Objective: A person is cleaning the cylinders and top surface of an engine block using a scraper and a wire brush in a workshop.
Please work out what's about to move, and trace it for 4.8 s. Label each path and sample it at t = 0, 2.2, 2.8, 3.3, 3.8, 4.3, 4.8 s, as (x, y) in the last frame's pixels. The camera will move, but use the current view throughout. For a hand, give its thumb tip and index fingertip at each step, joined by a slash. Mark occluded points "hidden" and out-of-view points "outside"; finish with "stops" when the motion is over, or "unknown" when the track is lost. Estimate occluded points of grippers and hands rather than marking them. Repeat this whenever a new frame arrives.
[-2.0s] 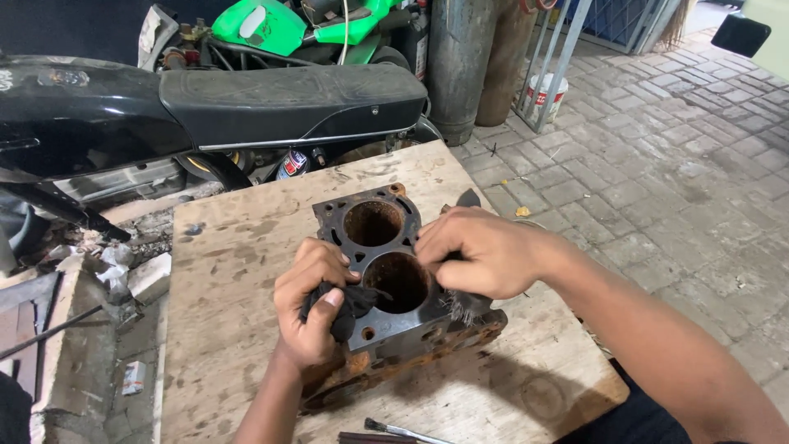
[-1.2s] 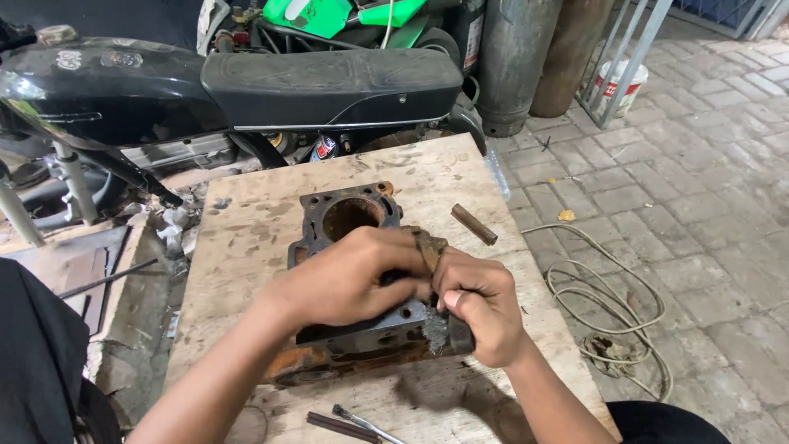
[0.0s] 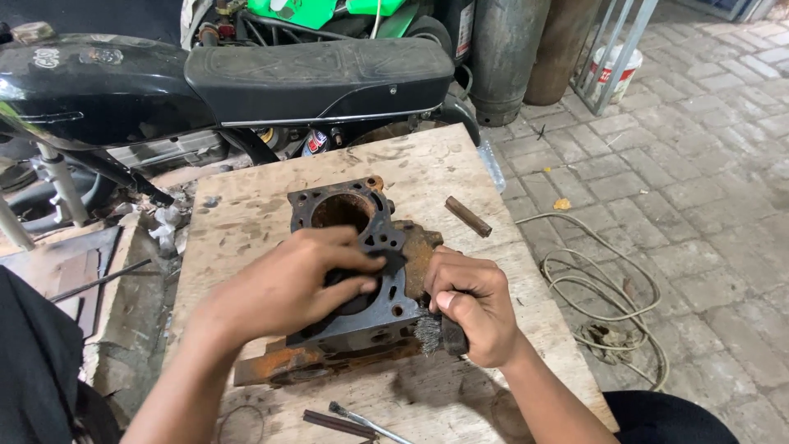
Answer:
wire brush with dark handle: (448, 314) (433, 318) (359, 281) (392, 242) (393, 215) (390, 259) (385, 254)
dark cleaning rag: (349, 286) hidden (303, 328) (318, 317) (313, 323) (317, 317) (320, 320)
right hand: (444, 305)/(440, 317) (419, 332)/(421, 329) (341, 347)/(350, 340) (370, 280)/(382, 280) (370, 249)/(381, 248) (369, 311)/(380, 314) (372, 312)/(385, 306)

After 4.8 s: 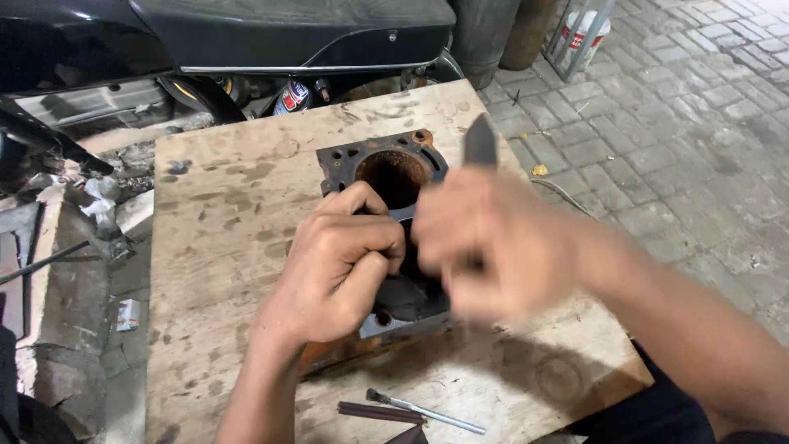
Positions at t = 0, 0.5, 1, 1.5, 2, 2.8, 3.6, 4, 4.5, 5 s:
wire brush with dark handle: (473, 210) (489, 201) (475, 156) (462, 144) (450, 187) (465, 146) (454, 142) (456, 141) (458, 137) (468, 153)
dark cleaning rag: (397, 292) (394, 295) (394, 295) (391, 294) (391, 301) (391, 297) (352, 231) (321, 205) stops
left hand: (381, 262)/(383, 281) (378, 266)/(383, 283) (377, 267)/(383, 282) (373, 263)/(377, 282) (376, 270)/(371, 290) (373, 266)/(377, 285) (310, 200)/(348, 207) (360, 191)/(350, 207) (362, 195)/(351, 207) (359, 199)/(349, 206)
right hand: (458, 279)/(478, 272) (470, 213)/(479, 223) (444, 188)/(454, 196) (433, 180)/(450, 179) (438, 238)/(460, 232) (433, 185)/(448, 186) (430, 137)/(425, 145) (428, 144)/(424, 156) (419, 167)/(420, 179) (423, 190)/(427, 195)

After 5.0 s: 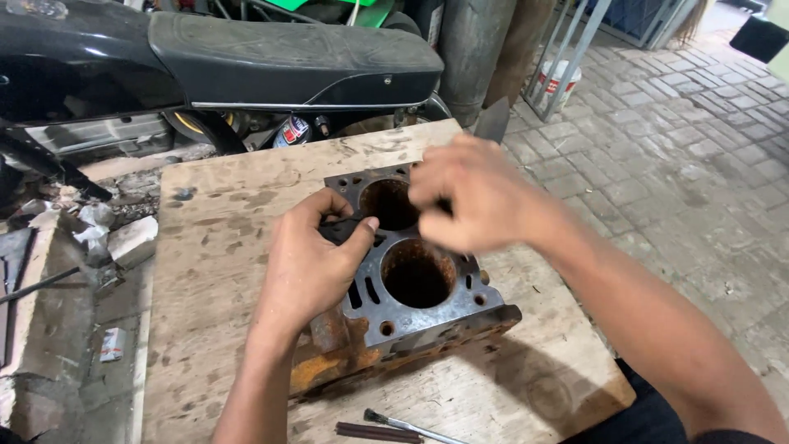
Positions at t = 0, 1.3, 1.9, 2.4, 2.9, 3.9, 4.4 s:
wire brush with dark handle: (466, 185) (459, 221) (474, 201) (479, 194) (460, 194) (455, 203) (457, 226)
dark cleaning rag: (338, 228) (340, 246) stops
left hand: (368, 225)/(357, 231) (356, 242)/(383, 241) (360, 250)/(374, 245) stops
right hand: (426, 218)/(429, 222) (425, 252)/(426, 258) (450, 228)/(467, 226) (459, 208)/(470, 209) (443, 186)/(463, 197) (430, 233)/(442, 238) (427, 265)/(443, 269)

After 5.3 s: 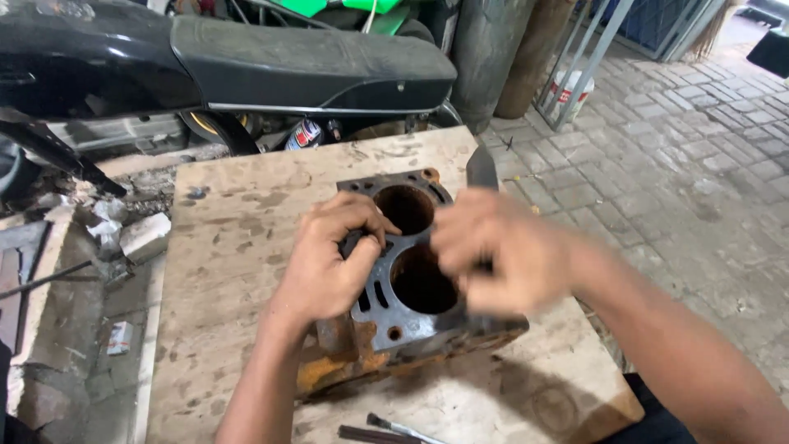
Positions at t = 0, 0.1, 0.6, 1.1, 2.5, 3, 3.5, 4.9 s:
wire brush with dark handle: (482, 241) (485, 198) (472, 200) (456, 187) (467, 226) (463, 225) (467, 202) (471, 189)
right hand: (470, 275)/(490, 271) (460, 218)/(477, 229) (458, 203)/(478, 207) (438, 210)/(461, 210) (433, 250)/(445, 256) (428, 259)/(444, 260) (432, 225)/(436, 235) (441, 196)/(437, 211)

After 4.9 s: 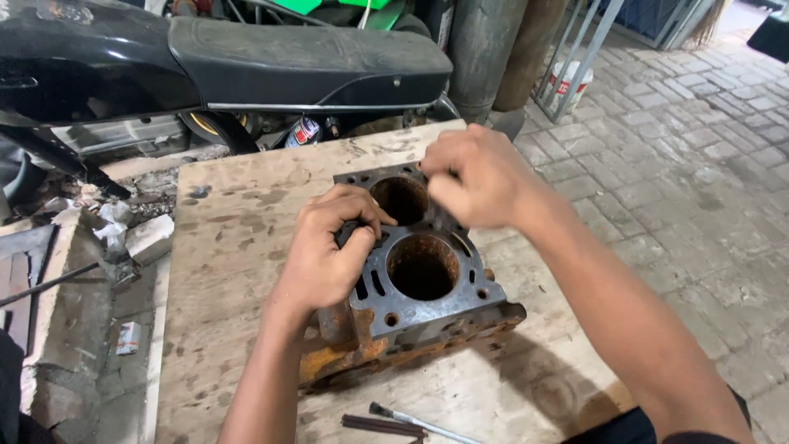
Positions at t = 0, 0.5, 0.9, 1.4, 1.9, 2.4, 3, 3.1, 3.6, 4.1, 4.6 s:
wire brush with dark handle: (466, 179) (458, 186) (463, 180) (467, 206) (460, 209) (462, 224) (462, 180) (462, 197) (461, 222) (459, 214) (461, 185)
right hand: (436, 186)/(433, 201) (426, 206)/(427, 214) (438, 180)/(439, 198) (430, 227)/(440, 238) (426, 240)/(435, 246) (416, 263)/(427, 264) (433, 183)/(435, 199) (427, 220)/(430, 228) (423, 262)/(432, 261) (424, 247)/(432, 255) (432, 200)/(429, 210)

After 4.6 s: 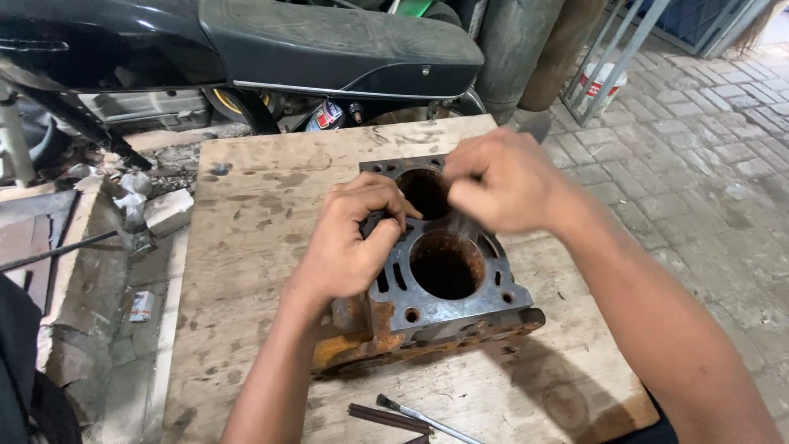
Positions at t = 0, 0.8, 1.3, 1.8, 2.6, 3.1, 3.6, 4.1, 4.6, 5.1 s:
wire brush with dark handle: (491, 183) (489, 198) (487, 181) (483, 187) (482, 210) (483, 201) (484, 200) (477, 196) (484, 203) (488, 206)
right hand: (459, 195)/(454, 205) (456, 219)/(442, 232) (457, 192)/(461, 207) (452, 201)/(458, 222) (453, 224)/(473, 237) (454, 219)/(471, 229) (454, 217)/(464, 230) (442, 217)/(458, 230) (449, 221)/(464, 235) (450, 222)/(470, 240)

